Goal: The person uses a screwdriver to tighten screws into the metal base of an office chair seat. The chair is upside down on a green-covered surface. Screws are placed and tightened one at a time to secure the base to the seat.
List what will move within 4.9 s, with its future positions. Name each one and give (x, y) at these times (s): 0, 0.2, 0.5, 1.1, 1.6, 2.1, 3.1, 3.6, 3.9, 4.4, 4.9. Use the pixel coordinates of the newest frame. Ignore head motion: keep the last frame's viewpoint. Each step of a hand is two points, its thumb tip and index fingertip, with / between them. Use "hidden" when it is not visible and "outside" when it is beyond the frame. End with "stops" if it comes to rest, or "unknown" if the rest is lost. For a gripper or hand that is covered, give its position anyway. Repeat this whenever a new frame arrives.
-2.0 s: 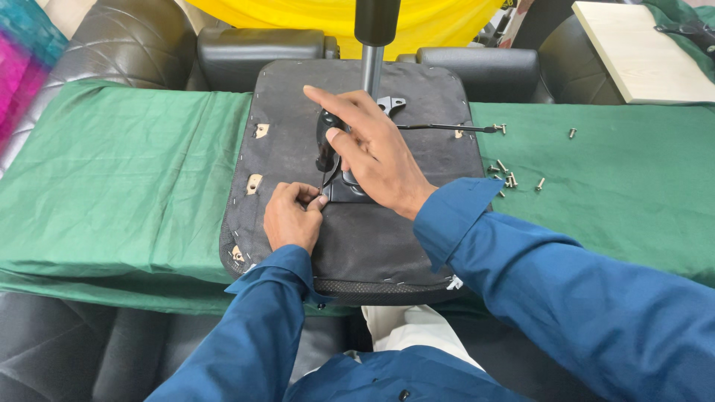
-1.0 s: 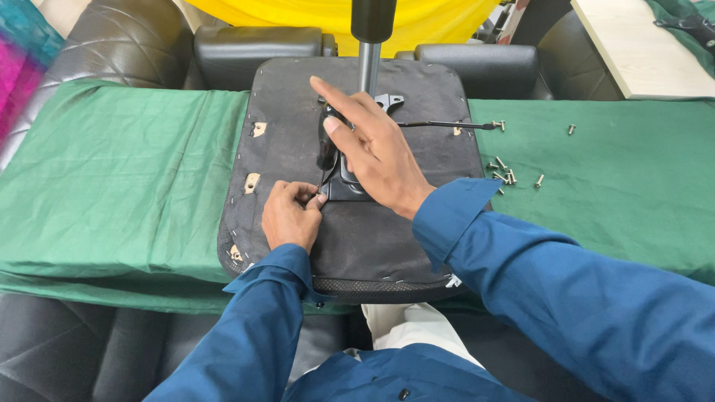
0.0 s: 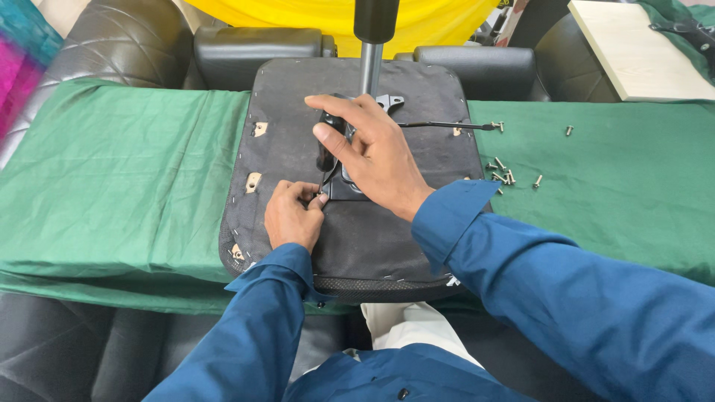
right hand: (323, 133)/(311, 99) (331, 129)/(315, 86) (322, 135)/(311, 98) (322, 140)/(310, 103) (319, 135)/(307, 99) (311, 143)/(299, 107) (319, 135)/(305, 95) (319, 131)/(306, 94) (319, 134)/(309, 99) (319, 132)/(312, 102) (315, 132)/(303, 103)

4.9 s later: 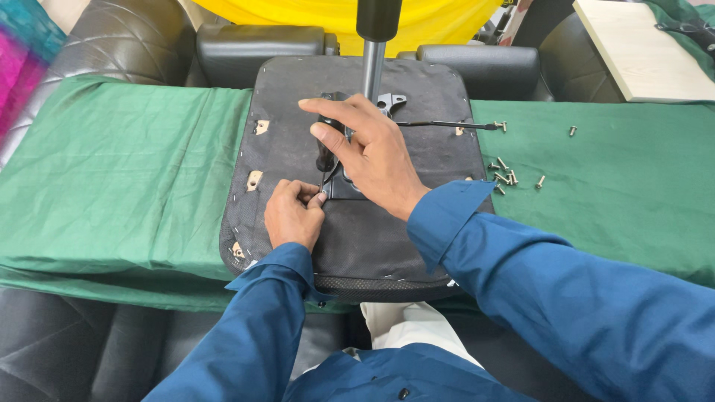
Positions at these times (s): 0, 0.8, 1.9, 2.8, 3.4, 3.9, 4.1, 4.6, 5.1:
right hand: (318, 130)/(306, 101) (332, 126)/(318, 91) (325, 127)/(312, 92) (317, 134)/(306, 96) (324, 127)/(316, 94) (332, 123)/(321, 86) (321, 128)/(315, 97) (328, 126)/(317, 87) (338, 120)/(326, 82)

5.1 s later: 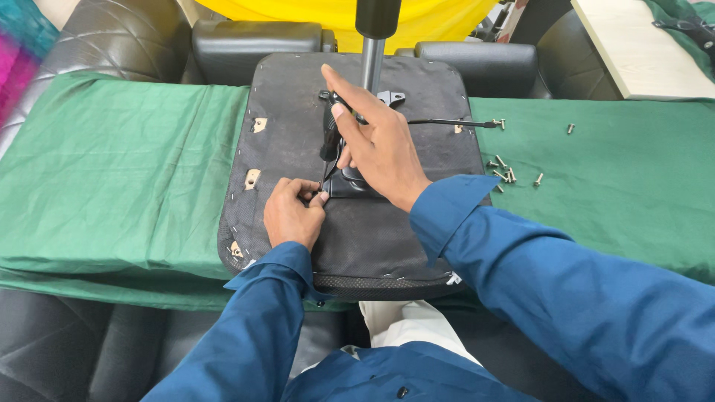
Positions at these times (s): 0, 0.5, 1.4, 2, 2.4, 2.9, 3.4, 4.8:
right hand: (338, 117)/(325, 79) (333, 111)/(318, 73) (330, 119)/(322, 84) (317, 125)/(308, 93) (335, 118)/(325, 82) (333, 120)/(322, 82) (342, 114)/(330, 76) (336, 117)/(328, 90)

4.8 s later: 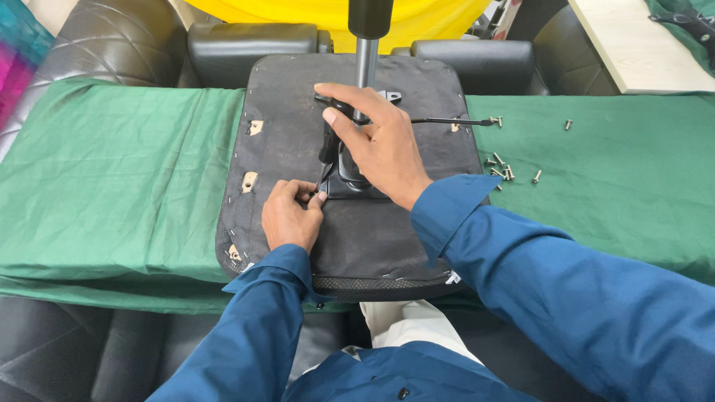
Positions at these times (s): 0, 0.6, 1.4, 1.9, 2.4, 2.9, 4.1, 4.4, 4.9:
right hand: (330, 118)/(321, 91) (321, 120)/(313, 92) (318, 121)/(306, 90) (317, 121)/(307, 86) (314, 123)/(305, 87) (319, 125)/(307, 87) (303, 134)/(292, 101) (314, 121)/(295, 86) (323, 114)/(313, 89)

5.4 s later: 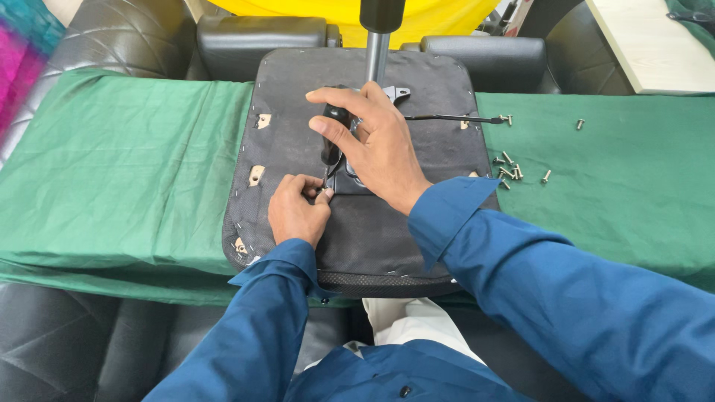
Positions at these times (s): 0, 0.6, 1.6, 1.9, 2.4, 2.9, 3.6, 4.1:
black-handled screwdriver: (331, 150) (336, 147) (334, 150) (337, 146) (365, 154) (460, 121) (546, 168) (536, 182)
right hand: (319, 124)/(314, 95) (330, 113)/(322, 86) (329, 127)/(325, 90) (339, 119)/(337, 70) (371, 127)/(387, 125) (532, 107)/(522, 123) (578, 196)/(563, 194) (539, 200)/(539, 206)

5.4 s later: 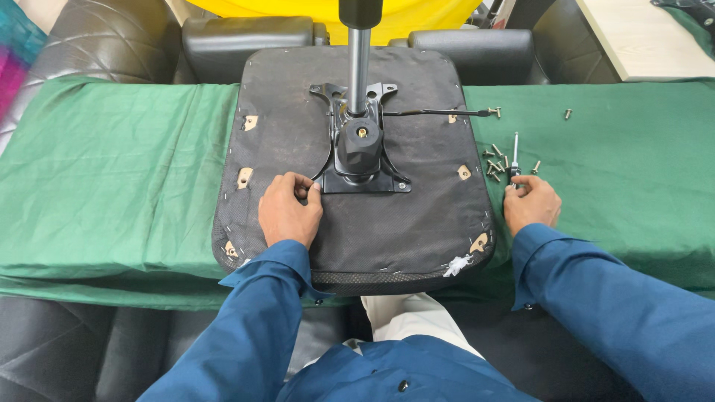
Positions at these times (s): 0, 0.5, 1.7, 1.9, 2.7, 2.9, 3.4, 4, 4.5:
black-handled screwdriver: (515, 169) (498, 159) stops
small silver screw: (495, 176) (494, 178) (458, 81) (428, 64) (407, 76) (403, 78) (394, 83) (397, 79) (408, 84)
left hand: (316, 187)/(310, 190) (317, 189)/(310, 192) (329, 158)/(315, 161) (337, 166)/(326, 167) stops
right hand: (510, 188)/(516, 181) (497, 179)/(500, 167) (459, 87)/(464, 79) (431, 75)/(433, 67) (384, 93)/(378, 73) (383, 92)/(379, 76) (402, 87)/(396, 81) (404, 84)/(402, 78) (406, 79)/(407, 77)

